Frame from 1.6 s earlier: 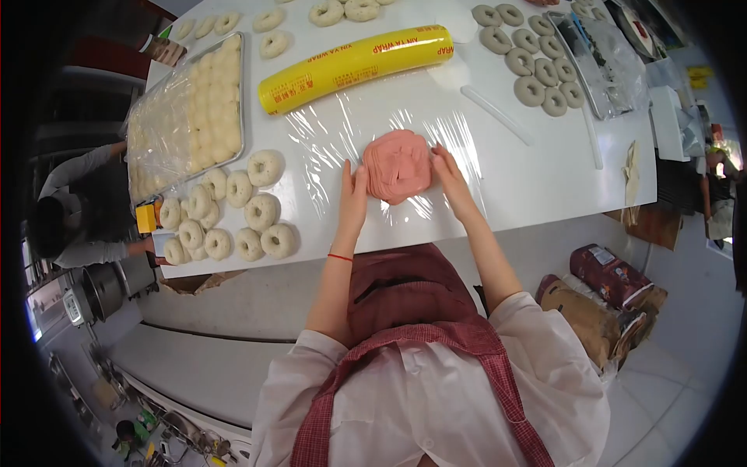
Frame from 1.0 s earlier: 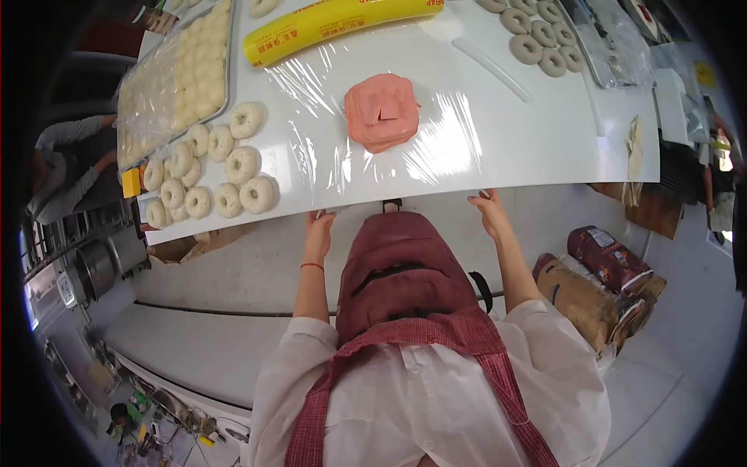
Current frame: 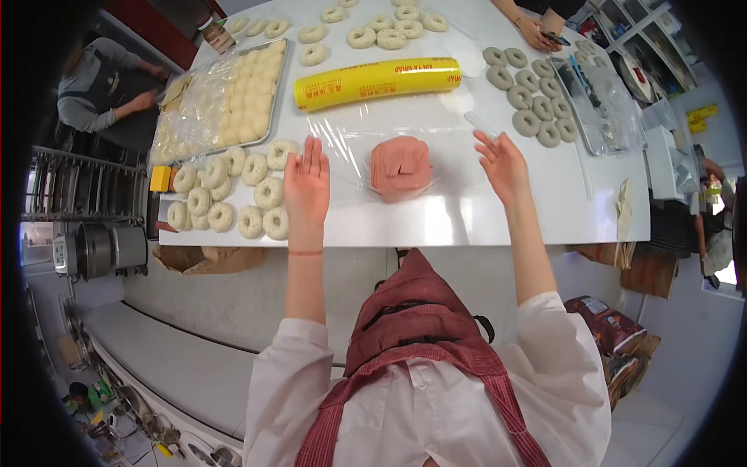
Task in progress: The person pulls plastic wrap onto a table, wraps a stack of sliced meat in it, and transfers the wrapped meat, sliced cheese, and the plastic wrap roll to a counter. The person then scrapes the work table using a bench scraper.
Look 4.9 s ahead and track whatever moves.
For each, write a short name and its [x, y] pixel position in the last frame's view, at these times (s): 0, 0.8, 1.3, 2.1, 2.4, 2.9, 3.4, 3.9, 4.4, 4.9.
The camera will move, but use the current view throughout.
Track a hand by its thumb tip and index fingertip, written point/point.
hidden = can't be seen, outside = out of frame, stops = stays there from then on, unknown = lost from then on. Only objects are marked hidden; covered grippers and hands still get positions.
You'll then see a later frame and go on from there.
stack of pink sliced meat: [400, 168] [400, 168] [399, 165] [393, 133] [388, 149] [379, 183] [370, 169] [370, 169] [370, 169] [378, 166]
yellow plastic wrap roll: [377, 82] [377, 82] [377, 82] [381, 83] [380, 96] [384, 125] [385, 119] [387, 117] [386, 130] [386, 130]
left hand: [290, 158]/[301, 162] [305, 147]/[307, 154] [398, 184]/[396, 135] [386, 120]/[392, 125] [379, 133]/[375, 150] [381, 159]/[381, 177] [334, 147]/[340, 178] [313, 195]/[318, 181] [317, 159]/[322, 164] [303, 145]/[303, 151]
right hand: [503, 138]/[496, 147] [432, 134]/[433, 116] [411, 178]/[398, 133] [407, 96]/[390, 63] [404, 116]/[391, 82] [405, 149]/[399, 117] [419, 128]/[407, 109] [433, 136]/[432, 119] [425, 194]/[426, 193] [440, 181]/[441, 184]

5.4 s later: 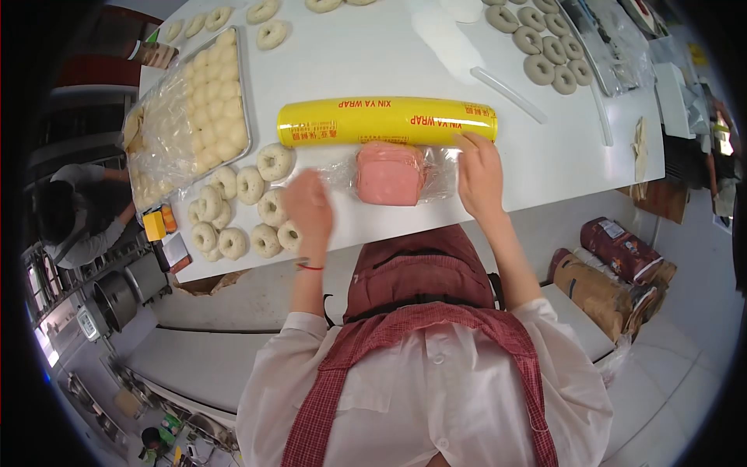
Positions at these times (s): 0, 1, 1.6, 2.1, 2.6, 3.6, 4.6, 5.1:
stack of pink sliced meat: [390, 174] [400, 151] [393, 151] [386, 163] [404, 157] [336, 185] [358, 183] [320, 200]
yellow plastic wrap roll: [388, 120] [388, 97] [436, 134] [446, 137] [450, 135] [463, 140] [472, 133] [481, 134]
left hand: [332, 184]/[329, 172] [423, 156]/[419, 129] [407, 189]/[426, 174] [356, 161]/[368, 159] [397, 153]/[376, 149] [317, 194]/[329, 181] [349, 188]/[354, 181] [303, 208]/[318, 196]
right hand: [457, 157]/[455, 136] [419, 112]/[402, 71] [447, 185]/[476, 144] [455, 183]/[464, 140] [451, 184]/[467, 133] [469, 171]/[480, 128] [473, 174]/[485, 131] [487, 170]/[504, 124]

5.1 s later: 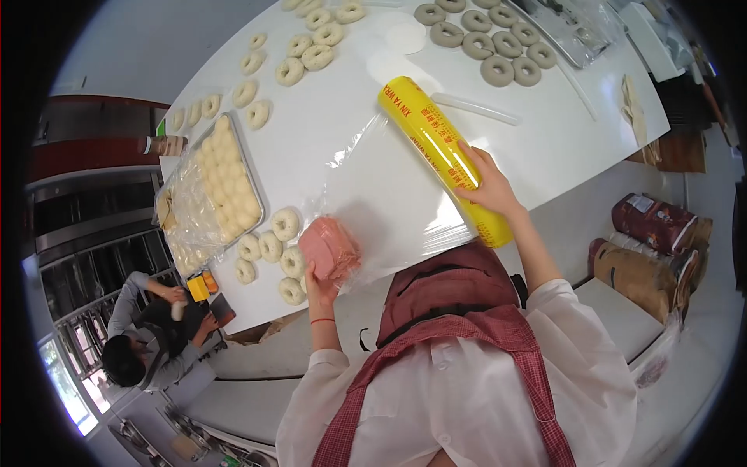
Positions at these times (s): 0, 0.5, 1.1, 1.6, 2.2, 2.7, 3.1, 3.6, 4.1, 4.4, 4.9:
stack of pink sliced meat: [329, 250] [349, 228] [400, 200] [410, 202] [402, 202] [402, 202] [402, 202] [402, 202] [402, 202] [402, 202] [397, 196]
yellow plastic wrap roll: [448, 158] [435, 166] [440, 163] [442, 161] [458, 162] [467, 162] [466, 158] [464, 158] stops
left hand: [311, 259]/[326, 247] [353, 231]/[325, 232] [430, 206]/[420, 185] [411, 172]/[402, 154] [377, 116]/[373, 107] [374, 117]/[376, 117] [364, 121]/[363, 124] [340, 137]/[340, 138] [332, 137]/[330, 138] [325, 130]/[325, 134] [425, 192]/[419, 181]
right hand: [459, 191]/[462, 142] [446, 200]/[453, 153] [454, 193]/[460, 149] [448, 196]/[447, 147] [421, 145]/[394, 113] [382, 110]/[381, 109] [387, 117]/[381, 114] [412, 146]/[407, 143] [425, 169]/[419, 166] [438, 177]/[435, 177] [457, 201]/[454, 198]

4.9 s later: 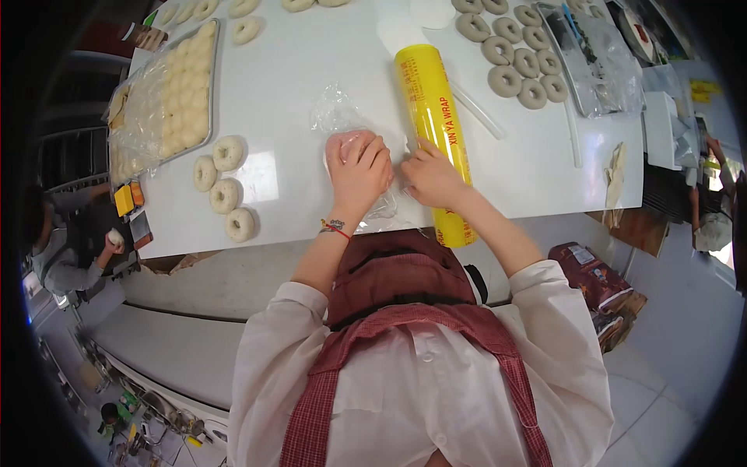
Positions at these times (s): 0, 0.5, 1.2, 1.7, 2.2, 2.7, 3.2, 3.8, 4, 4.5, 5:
yellow plastic wrap roll: [438, 142] [443, 144] [453, 136] [441, 140] stops
left hand: [385, 166]/[385, 152] [385, 172]/[387, 157] [408, 213]/[410, 207] [422, 227]/[411, 223] [362, 192]/[363, 183] [339, 162]/[319, 140] [356, 200]/[367, 184] [345, 195]/[341, 192] [338, 174]/[333, 171] [333, 162]/[329, 164] [334, 164]/[331, 160]
right hand: [415, 187]/[412, 183] [418, 235]/[426, 225] [437, 242]/[438, 239] [405, 143]/[407, 131] [335, 100]/[335, 94] [372, 191]/[367, 181] [395, 229]/[386, 221] [378, 197]/[379, 193] [372, 180]/[377, 178] [387, 183]/[399, 172] [376, 169]/[377, 167]

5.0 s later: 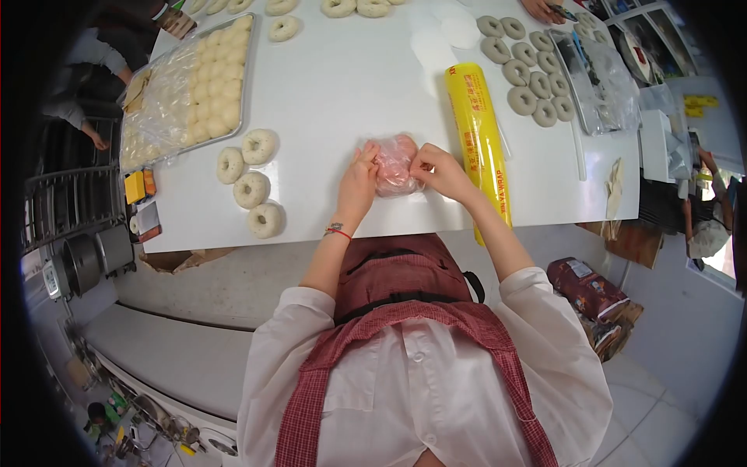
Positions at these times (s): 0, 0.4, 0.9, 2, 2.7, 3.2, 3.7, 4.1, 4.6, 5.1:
stack of pink sliced meat: [394, 165] [397, 165] [386, 166] [334, 177] [282, 255] [271, 276] [307, 391] [348, 420] outside outside
left hand: [374, 165]/[372, 160] [375, 165]/[375, 153] [370, 161]/[368, 146] [301, 180]/[322, 158] [262, 262]/[267, 234] [253, 312]/[223, 299] [320, 426]/[310, 408] [365, 448]/[365, 440] outside outside
right hand: [416, 171]/[418, 169] [414, 165]/[420, 152] [385, 149]/[383, 132] [342, 131]/[316, 122] [333, 190]/[322, 176] [235, 298]/[228, 300] [294, 429]/[273, 422] [347, 445]/[332, 430] outside outside

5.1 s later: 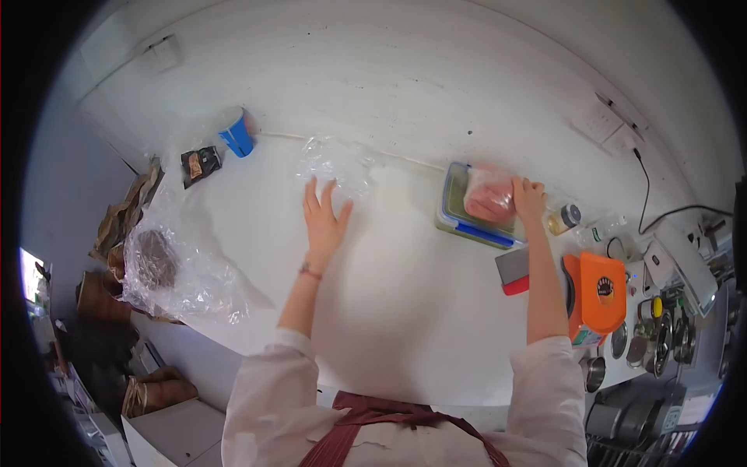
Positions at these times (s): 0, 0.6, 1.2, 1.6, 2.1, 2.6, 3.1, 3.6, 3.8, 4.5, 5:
stack of pink sliced meat: [491, 194] [497, 197] [403, 177] [287, 152] [268, 140] hidden hidden hidden hidden [266, 146] [266, 146]
lidded food container with blue clips: [479, 207] [482, 209] [400, 194] [300, 170] [286, 156] hidden hidden hidden hidden [286, 157] [286, 157]
crumpled clear plastic wrap: [335, 167] [374, 297] [369, 321] stops
stack of yellow cheese slices: outside outside outside outside outside outside outside outside outside outside [383, 374]
left hand: [349, 204]/[332, 181] [370, 315]/[386, 299] [363, 235]/[360, 228] [297, 189]/[276, 192] [276, 173]/[259, 174] [516, 309]/[526, 290] outside outside outside outside [377, 384]/[368, 331]
right hand: [510, 188]/[512, 180] [524, 217]/[526, 219] [449, 204]/[452, 204] [340, 191]/[350, 180] [496, 325]/[490, 314] outside outside outside outside outside [421, 419]/[405, 415]

